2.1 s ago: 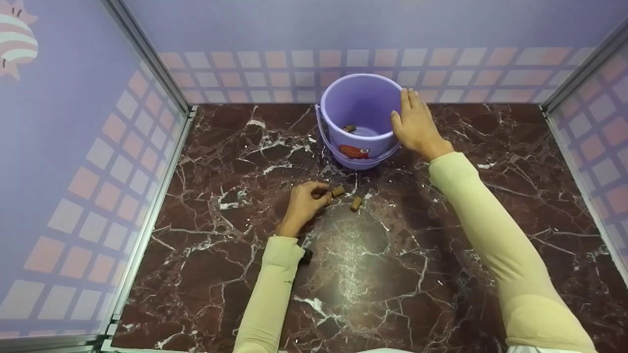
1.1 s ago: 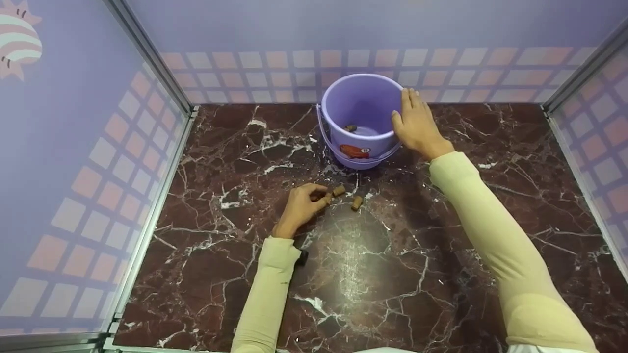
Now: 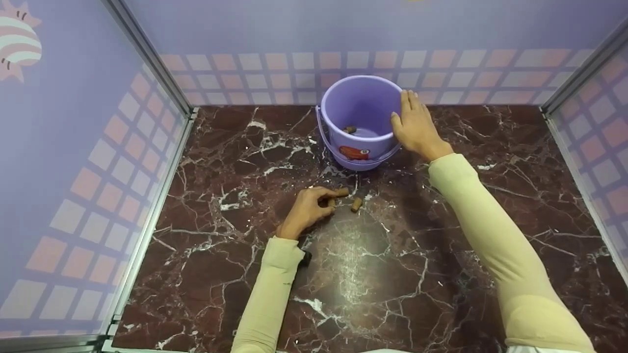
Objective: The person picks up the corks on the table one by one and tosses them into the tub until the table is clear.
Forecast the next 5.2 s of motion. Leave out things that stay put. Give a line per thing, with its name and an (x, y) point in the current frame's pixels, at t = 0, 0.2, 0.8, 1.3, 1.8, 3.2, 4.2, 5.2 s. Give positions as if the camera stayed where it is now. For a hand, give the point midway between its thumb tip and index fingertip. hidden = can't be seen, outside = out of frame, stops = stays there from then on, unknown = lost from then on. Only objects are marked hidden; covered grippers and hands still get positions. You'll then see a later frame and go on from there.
small brown cork: (332, 203) (332, 203) (333, 204) (332, 203) (332, 203) (331, 188) (331, 179) (332, 161)
left hand: (332, 199) (332, 198) (332, 199) (333, 199) (332, 199) (330, 183) (330, 173) (332, 156)

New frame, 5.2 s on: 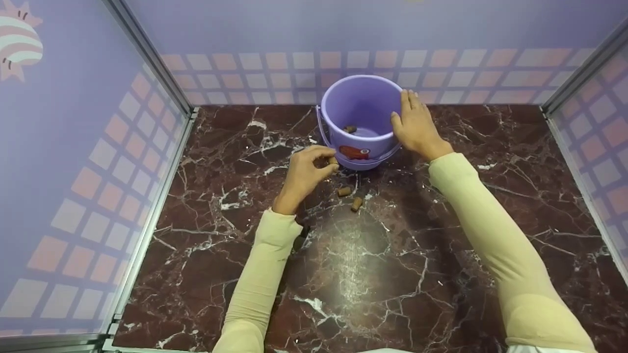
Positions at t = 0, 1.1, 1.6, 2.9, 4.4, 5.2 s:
small brown cork: (333, 161) (340, 143) (343, 134) (348, 121) hidden hidden
left hand: (333, 155) (341, 137) (345, 130) (348, 116) stops

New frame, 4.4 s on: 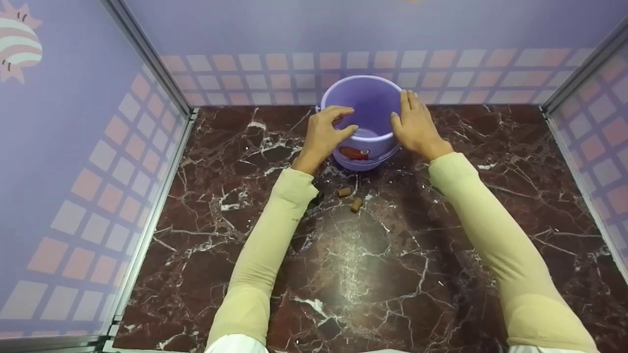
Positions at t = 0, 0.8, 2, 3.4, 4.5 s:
left hand: (351, 115) (350, 115) (348, 133) (343, 153) (343, 166)

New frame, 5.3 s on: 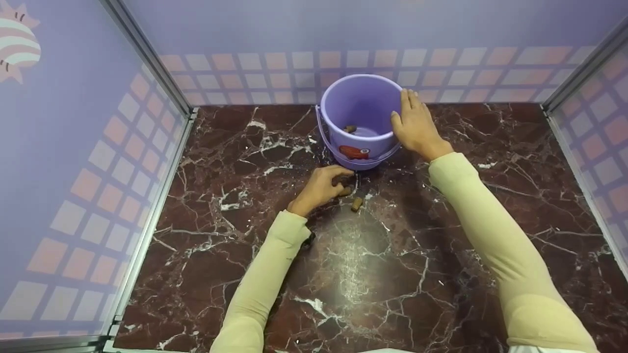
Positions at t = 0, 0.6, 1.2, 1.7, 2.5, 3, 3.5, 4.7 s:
left hand: (343, 176) (344, 183) (345, 188) stops

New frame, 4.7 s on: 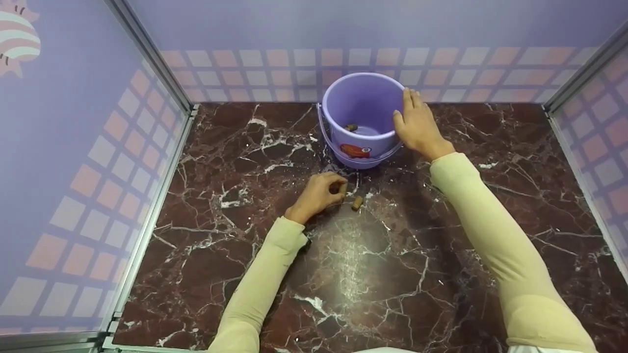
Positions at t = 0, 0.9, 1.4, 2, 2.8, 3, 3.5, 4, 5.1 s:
small brown cork: (343, 188) (343, 183) (343, 180) (345, 171) (346, 154) (347, 150) (348, 141) (348, 128) (353, 115)
left hand: (341, 185) (341, 179) (342, 176) (344, 167) (344, 150) (345, 146) (346, 137) (347, 126) (352, 112)

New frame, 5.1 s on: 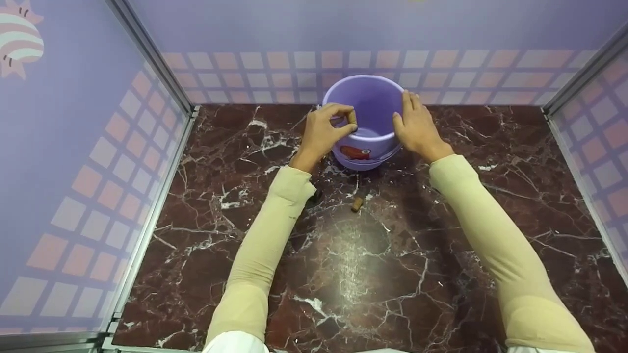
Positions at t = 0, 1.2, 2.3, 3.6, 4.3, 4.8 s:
left hand: (351, 114) (350, 110) (351, 113) (359, 139) (357, 155) (355, 156)

